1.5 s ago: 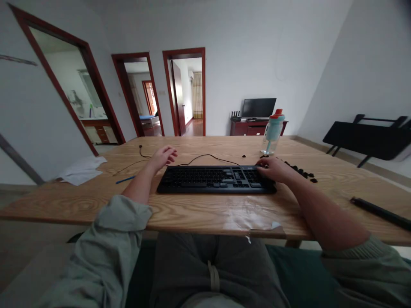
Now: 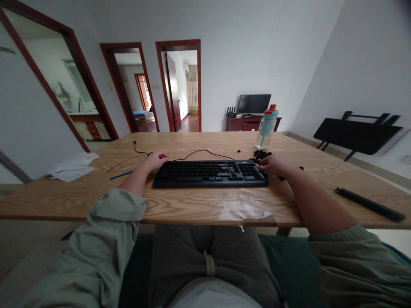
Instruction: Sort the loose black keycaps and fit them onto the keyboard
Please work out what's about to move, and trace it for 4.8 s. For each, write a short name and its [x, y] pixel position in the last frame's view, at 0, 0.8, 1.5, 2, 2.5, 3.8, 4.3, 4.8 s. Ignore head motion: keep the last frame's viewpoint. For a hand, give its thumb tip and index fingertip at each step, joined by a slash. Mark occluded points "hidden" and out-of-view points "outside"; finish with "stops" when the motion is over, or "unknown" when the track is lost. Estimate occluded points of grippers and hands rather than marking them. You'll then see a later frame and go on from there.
black keycap: hidden hidden hidden hidden hidden hidden [278, 156] [276, 144]
right hand: [258, 168]/[260, 170] [255, 160]/[252, 155] [268, 163]/[267, 161] [276, 165]/[277, 165] [266, 161]/[270, 164] [276, 157]/[275, 155] [279, 159]/[276, 156] [277, 146]/[277, 143]

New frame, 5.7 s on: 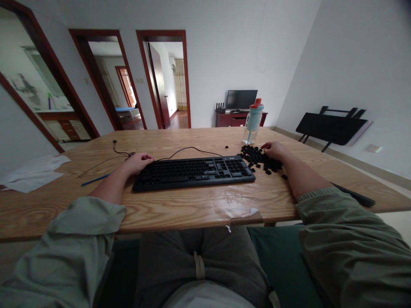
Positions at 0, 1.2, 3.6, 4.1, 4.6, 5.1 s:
black keycap: [263, 149] [182, 156] hidden hidden hidden hidden
left hand: [155, 161]/[153, 162] [182, 159]/[181, 157] [135, 153]/[133, 155] [142, 157]/[140, 159] stops
right hand: [264, 151]/[261, 150] [182, 159]/[181, 151] unknown

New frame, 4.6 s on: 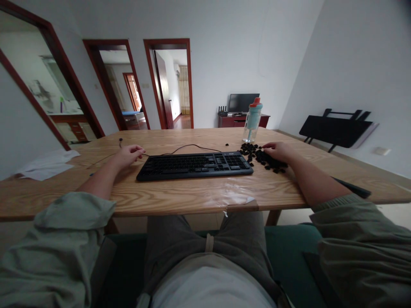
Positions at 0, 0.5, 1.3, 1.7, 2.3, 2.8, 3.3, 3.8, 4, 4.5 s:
black keycap: hidden hidden [253, 153] [237, 139] [210, 147] [211, 147] [212, 151] [226, 189] [225, 190] [223, 186]
left hand: [146, 151]/[144, 153] [148, 152]/[145, 154] [148, 152]/[145, 155] [178, 146]/[178, 142] [211, 152]/[212, 146] [210, 152]/[214, 144] [210, 155]/[212, 151] [220, 193]/[229, 191] stops
right hand: [262, 149]/[262, 149] [251, 153]/[250, 153] [255, 155]/[252, 156] [236, 137]/[234, 141] [211, 147]/[211, 147] [213, 146]/[208, 149] [218, 143]/[217, 145] [273, 133]/[270, 135] [267, 139]/[265, 140] [251, 153]/[248, 153]

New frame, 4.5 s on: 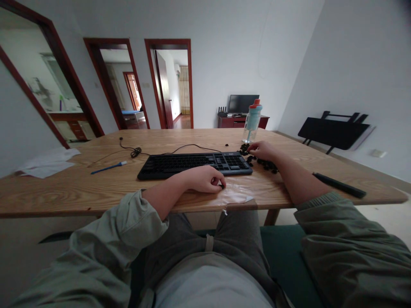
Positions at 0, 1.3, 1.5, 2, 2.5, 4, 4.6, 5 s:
black keycap: [222, 186] [220, 186] [220, 186] [220, 186] [220, 186] [221, 185] [205, 173] [204, 174]
black keycap: hidden hidden hidden hidden [240, 155] [227, 152] [212, 171] [216, 173]
left hand: [218, 189]/[226, 189] [207, 178]/[211, 165] [208, 177]/[211, 165] [200, 172]/[203, 160] [200, 169]/[201, 158] [216, 186]/[217, 185] [203, 176]/[202, 177] [203, 175]/[202, 175]
right hand: [250, 153]/[247, 153] [239, 155]/[237, 156] [242, 153]/[238, 153] [242, 155]/[237, 154] [241, 158]/[240, 158] [226, 152]/[234, 158] [215, 171]/[217, 175] [220, 172]/[219, 174]

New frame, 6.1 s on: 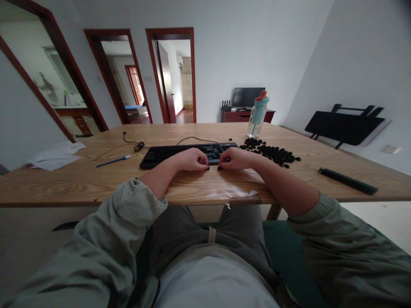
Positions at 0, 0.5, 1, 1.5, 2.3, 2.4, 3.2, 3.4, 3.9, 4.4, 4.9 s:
black keycap: hidden hidden hidden [246, 152] [228, 157] [228, 158] [215, 166] [213, 166] stops
right hand: [222, 166]/[222, 169] [223, 169]/[221, 169] [250, 143]/[249, 144] [246, 152]/[248, 152] [230, 159]/[225, 159] [231, 159]/[224, 160] [220, 166]/[214, 165] [219, 170]/[212, 169] [218, 170]/[212, 170] [244, 139]/[240, 139] unknown

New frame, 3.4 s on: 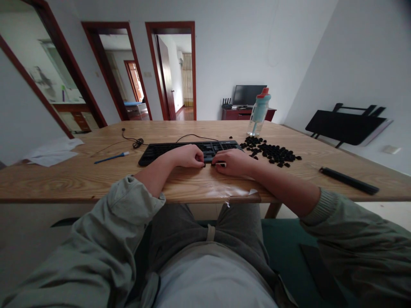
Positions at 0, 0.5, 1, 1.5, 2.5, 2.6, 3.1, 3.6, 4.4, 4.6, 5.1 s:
black keycap: hidden hidden hidden hidden [234, 142] [232, 144] [231, 149] [233, 164] stops
right hand: [218, 168]/[212, 167] [218, 168]/[211, 168] [244, 137]/[241, 137] unknown

